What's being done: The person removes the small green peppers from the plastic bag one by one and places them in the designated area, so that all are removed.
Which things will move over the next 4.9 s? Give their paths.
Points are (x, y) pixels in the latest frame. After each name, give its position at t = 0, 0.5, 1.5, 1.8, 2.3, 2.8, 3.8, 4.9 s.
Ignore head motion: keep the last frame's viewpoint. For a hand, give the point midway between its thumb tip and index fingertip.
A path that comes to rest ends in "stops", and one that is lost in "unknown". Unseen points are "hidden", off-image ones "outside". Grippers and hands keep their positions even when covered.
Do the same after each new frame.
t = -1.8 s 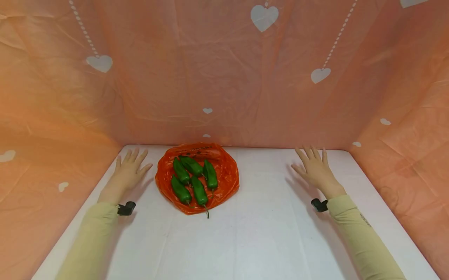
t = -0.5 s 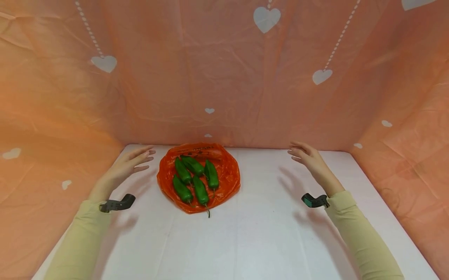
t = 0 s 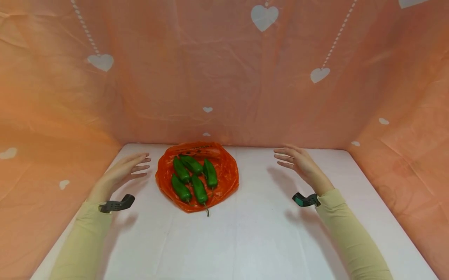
left hand: (144, 156) (144, 161) (154, 165) (157, 168) (158, 169) (160, 167) (158, 169) (159, 171)
right hand: (279, 146) (263, 149) (231, 161) (224, 163) (217, 168) (214, 168) (209, 169) (207, 170)

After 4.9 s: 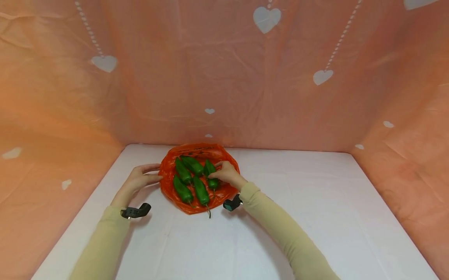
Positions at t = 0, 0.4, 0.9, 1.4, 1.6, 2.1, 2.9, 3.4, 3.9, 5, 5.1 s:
green pepper: (211, 175) (212, 173) (213, 170) (228, 160) (235, 157) (249, 158) (256, 164) (255, 169) stops
right hand: (209, 172) (210, 169) (211, 166) (227, 156) (234, 155) (249, 155) (257, 162) (255, 166) stops

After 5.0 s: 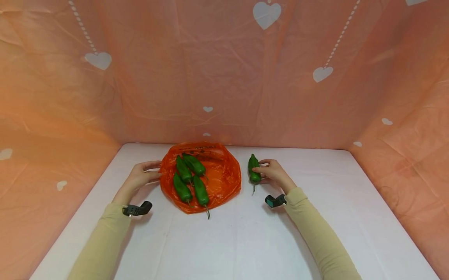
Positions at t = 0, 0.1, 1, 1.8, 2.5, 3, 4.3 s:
right hand: (253, 167) (254, 167) (259, 163) (251, 154) (231, 164) (220, 171) (204, 182)

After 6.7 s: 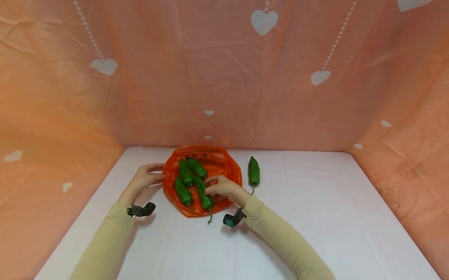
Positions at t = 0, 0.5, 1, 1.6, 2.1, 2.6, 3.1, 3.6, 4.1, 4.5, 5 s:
green pepper: (203, 194) (203, 191) (208, 189) (224, 177) (243, 171) (258, 170) (268, 171) (271, 172) (270, 174) (268, 173) (266, 173)
right hand: (201, 189) (202, 187) (208, 184) (225, 172) (244, 167) (260, 167) (270, 168) (273, 169) (273, 172) (271, 171) (268, 171)

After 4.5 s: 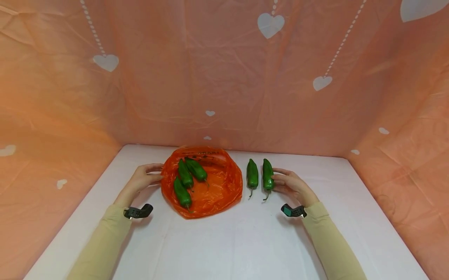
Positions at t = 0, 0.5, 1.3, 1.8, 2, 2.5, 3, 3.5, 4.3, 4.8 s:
right hand: (270, 174) (267, 174) (265, 173) (266, 174) (266, 175) (270, 175) (274, 164) (259, 154) (231, 150) (215, 158)

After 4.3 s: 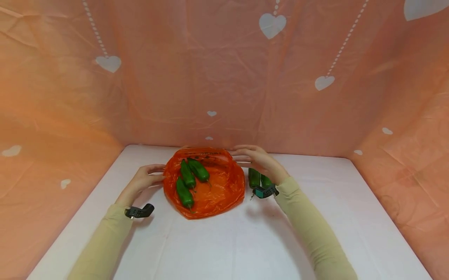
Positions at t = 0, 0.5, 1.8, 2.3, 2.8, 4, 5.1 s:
green pepper: (199, 170) (199, 170) (199, 170) (199, 170) (198, 171) (199, 171) (206, 164)
right hand: (233, 150) (218, 158) (203, 170) (201, 171) (199, 170) (200, 173) (207, 168)

